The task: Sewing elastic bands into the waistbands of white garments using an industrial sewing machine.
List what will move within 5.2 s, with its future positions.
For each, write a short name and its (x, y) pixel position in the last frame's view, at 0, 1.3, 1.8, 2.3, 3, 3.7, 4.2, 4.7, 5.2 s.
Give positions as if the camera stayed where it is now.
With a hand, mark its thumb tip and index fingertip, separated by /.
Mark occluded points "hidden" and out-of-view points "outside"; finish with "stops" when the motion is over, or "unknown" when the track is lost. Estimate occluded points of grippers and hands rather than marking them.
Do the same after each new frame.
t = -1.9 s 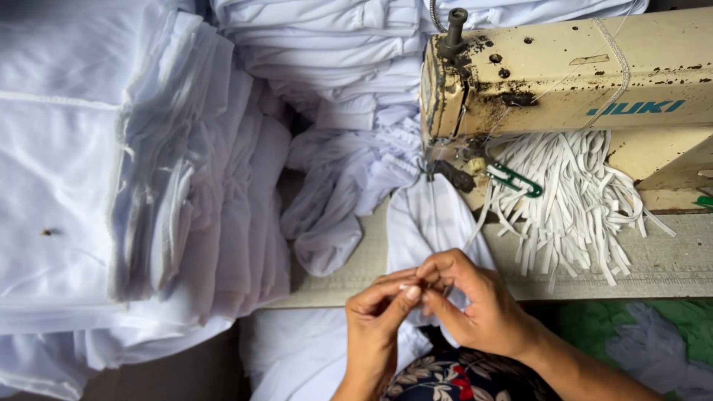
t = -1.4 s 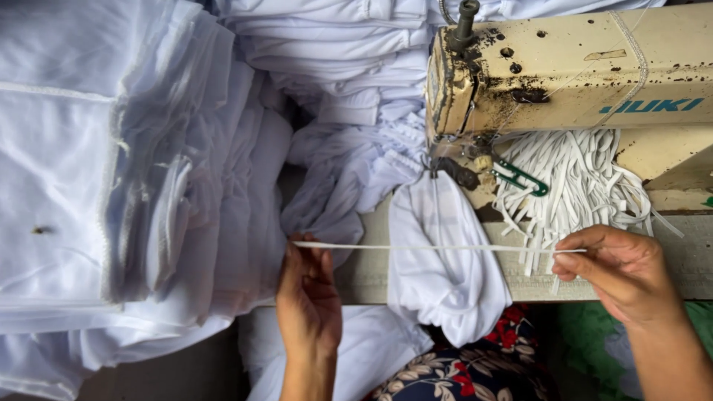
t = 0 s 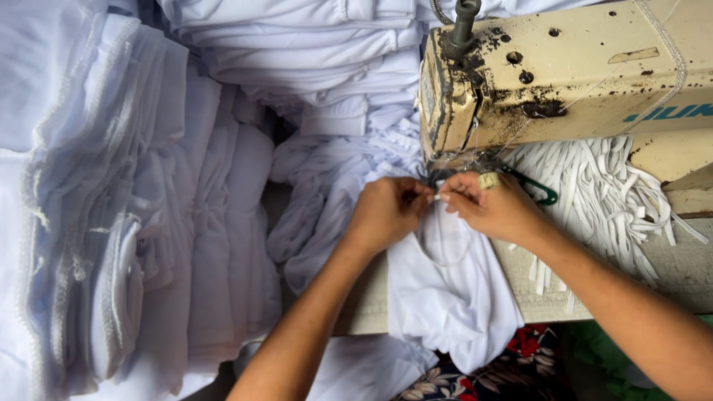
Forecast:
white garment: (451, 284) (448, 269) (466, 285) (472, 290) (400, 268) (407, 285) (395, 264) (384, 268) (377, 285)
white elastic strip: (446, 263) (436, 239) (468, 201) (469, 201) (458, 204) (448, 206) (423, 224) hidden hidden
left hand: (431, 195)/(431, 192) (416, 201)/(428, 195) (462, 213)/(449, 171) (468, 219)/(447, 178) (428, 206)/(434, 196) (403, 273)/(404, 246) (313, 304)/(330, 262) (446, 288)/(437, 292) (460, 347)/(439, 333)
right hand: (443, 201)/(441, 198) (457, 194)/(442, 196) unknown

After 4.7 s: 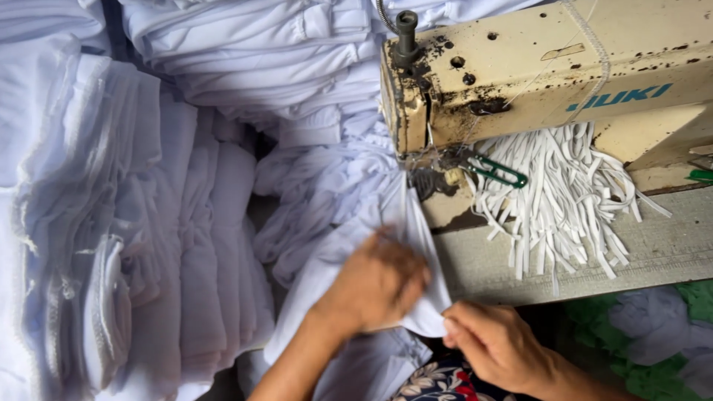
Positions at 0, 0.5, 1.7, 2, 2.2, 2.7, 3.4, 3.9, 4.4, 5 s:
white garment: (356, 262) (360, 278) (366, 237) (384, 277) (360, 256) (354, 252) (370, 225) (374, 215) (380, 274) (368, 246)
left hand: (426, 278)/(420, 283) (445, 334)/(427, 324) (399, 269)/(397, 257) (407, 217)/(405, 207) (428, 315)/(411, 311) (437, 293)/(419, 290) (386, 222)/(399, 208) (441, 259)/(426, 237) (436, 361)/(458, 326) (411, 271)/(429, 246)
right hand: (446, 325)/(442, 333) (453, 324)/(443, 315) (413, 282)/(411, 256) (418, 337)/(424, 327) (449, 310)/(464, 328) (449, 324)/(436, 316) (424, 225)/(414, 223) (414, 323)/(426, 318) (461, 312)/(451, 253) (444, 323)/(432, 319)

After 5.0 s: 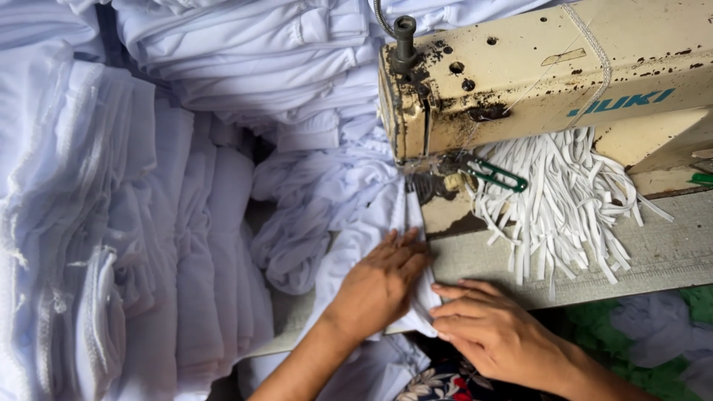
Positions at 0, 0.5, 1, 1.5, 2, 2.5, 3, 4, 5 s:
white garment: (368, 251) (369, 224) (375, 243) (374, 234) (357, 221) (374, 229) (371, 228) (343, 228) (343, 228)
white garment: hidden hidden hidden hidden hidden hidden hidden (347, 392) outside
left hand: (410, 276)/(429, 251) (397, 230)/(391, 225) (448, 324)/(420, 330) (415, 280)/(433, 246) (406, 237)/(419, 213) (436, 310)/(413, 306) (412, 265)/(427, 241) (368, 354)/(366, 336) outside
right hand: (444, 330)/(432, 325) (426, 242)/(418, 239) (447, 341)/(432, 321) (443, 345)/(439, 346) (426, 273)/(425, 268) (436, 311)/(420, 309) (437, 295)/(423, 289) (418, 368)/(411, 355) (403, 365)/(401, 363)

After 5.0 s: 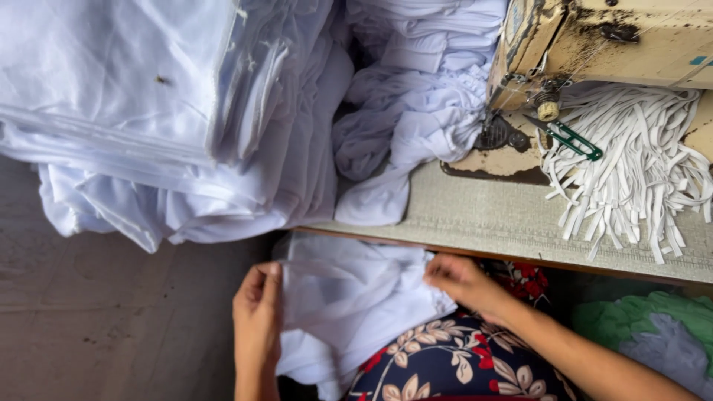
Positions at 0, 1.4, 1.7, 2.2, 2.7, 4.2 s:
white garment: (351, 301) (413, 296) (396, 279) (485, 242) (483, 217) (491, 207)
left hand: (283, 268)/(293, 272) (425, 295)/(459, 263) (331, 258)/(338, 215) (473, 180)/(471, 185) (477, 123)/(476, 116) (335, 178)/(337, 171)
right hand: (424, 285)/(422, 284) (456, 346)/(434, 325) (511, 320)/(497, 293) (516, 201)/(519, 220) (512, 126)/(527, 129) (612, 189)/(605, 182)

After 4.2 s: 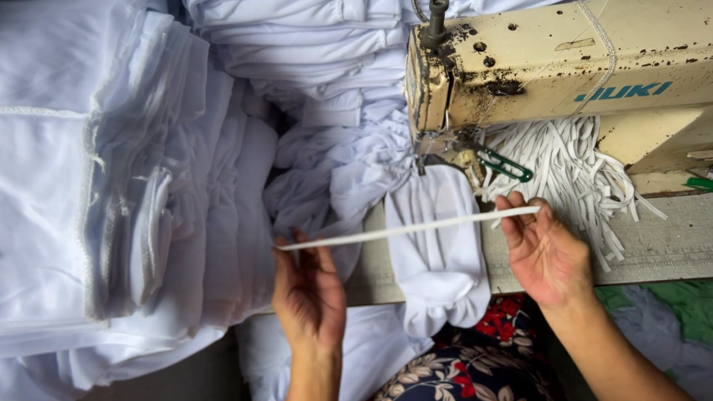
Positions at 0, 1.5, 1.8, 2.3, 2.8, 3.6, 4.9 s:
white elastic strip: (410, 228) (431, 233) (428, 239) (439, 242) (439, 246) (438, 243) (430, 223)
left hand: (279, 257)/(281, 248) (434, 212)/(435, 198) (421, 185)/(427, 178) (428, 187)/(434, 166) (426, 187)/(432, 183) (420, 188)/(425, 182) (406, 191)/(420, 185)
right hand: (543, 217)/(536, 210) (432, 212)/(428, 208) (432, 188)/(432, 184) (439, 184)/(442, 181) (437, 189)/(438, 187) (431, 189)/(429, 187) (451, 192)/(434, 196)

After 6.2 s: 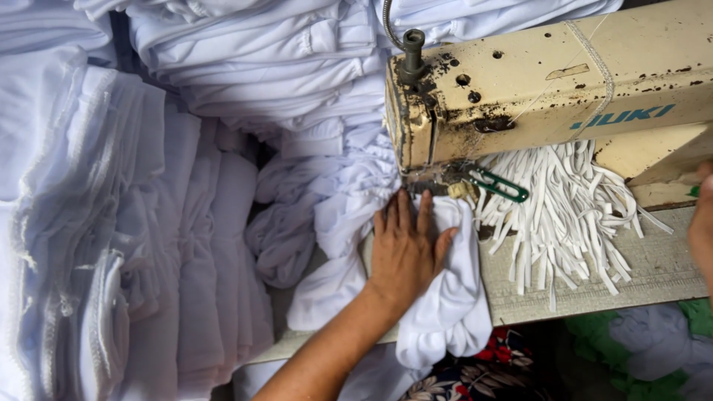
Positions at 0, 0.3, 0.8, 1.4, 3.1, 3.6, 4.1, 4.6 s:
white garment: (343, 228) (343, 228) (343, 228) (347, 185) hidden hidden hidden hidden
white garment: (446, 284) (435, 279) (416, 283) (414, 275) (422, 282) (421, 265) (348, 274) (365, 282)
left hand: (454, 231)/(427, 189) (437, 225)/(427, 186) (412, 213)/(418, 207) (382, 196)/(375, 168) (416, 286)/(402, 264) (429, 331)/(405, 286) (409, 237)/(404, 223) (428, 363)/(455, 330)
right hand: (695, 178)/(681, 172) (535, 209)/(535, 190) (499, 163)/(492, 179) (470, 196)/(472, 164) (651, 311)/(630, 319) (434, 246)/(443, 219) (410, 340)/(420, 330) (452, 317)/(446, 258)

